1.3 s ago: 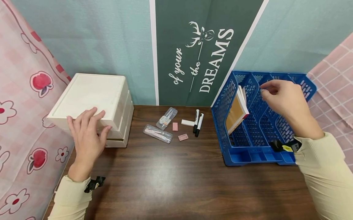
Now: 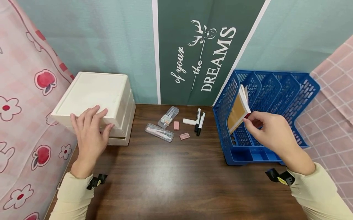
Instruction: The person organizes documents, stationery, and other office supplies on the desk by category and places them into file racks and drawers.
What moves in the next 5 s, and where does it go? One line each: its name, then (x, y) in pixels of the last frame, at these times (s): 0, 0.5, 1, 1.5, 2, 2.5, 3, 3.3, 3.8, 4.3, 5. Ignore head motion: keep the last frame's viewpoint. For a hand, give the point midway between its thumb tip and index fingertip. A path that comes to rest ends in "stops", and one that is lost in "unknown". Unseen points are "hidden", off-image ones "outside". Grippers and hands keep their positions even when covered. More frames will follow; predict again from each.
right hand: (251, 124) (242, 143) (237, 147) stops

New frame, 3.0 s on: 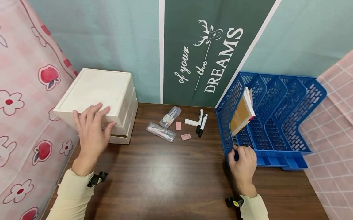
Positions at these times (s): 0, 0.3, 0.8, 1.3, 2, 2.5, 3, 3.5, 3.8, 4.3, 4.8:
cream top drawer with red knob: (87, 120) (87, 120) (87, 120) (87, 120) (88, 119) (88, 119) (88, 119) (87, 120) (86, 121) (85, 124) (82, 127)
left hand: (113, 115) (113, 115) (107, 114) (86, 119) (91, 121) (90, 120) (89, 121) (88, 122) (87, 124) (83, 132) (79, 137)

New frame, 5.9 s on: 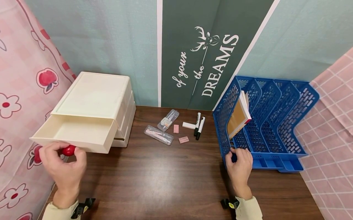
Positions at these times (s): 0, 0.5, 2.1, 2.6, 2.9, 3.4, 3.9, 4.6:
cream top drawer with red knob: (77, 133) (76, 135) (75, 139) stops
left hand: (68, 149) (66, 156) (64, 168) unknown

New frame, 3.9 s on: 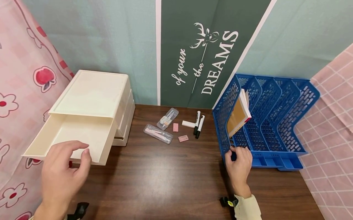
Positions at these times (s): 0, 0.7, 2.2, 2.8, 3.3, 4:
left hand: (83, 149) (120, 163) (159, 152) (159, 140) (163, 137) (166, 139)

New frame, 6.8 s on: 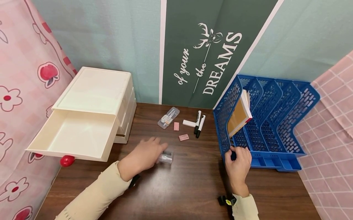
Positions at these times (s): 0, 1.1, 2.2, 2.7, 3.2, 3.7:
clear case with pink compass: (158, 156) (152, 163) (116, 150) (92, 135) (87, 133) (84, 136)
left hand: (163, 156) (152, 166) (120, 155) (97, 139) (91, 137) (86, 140)

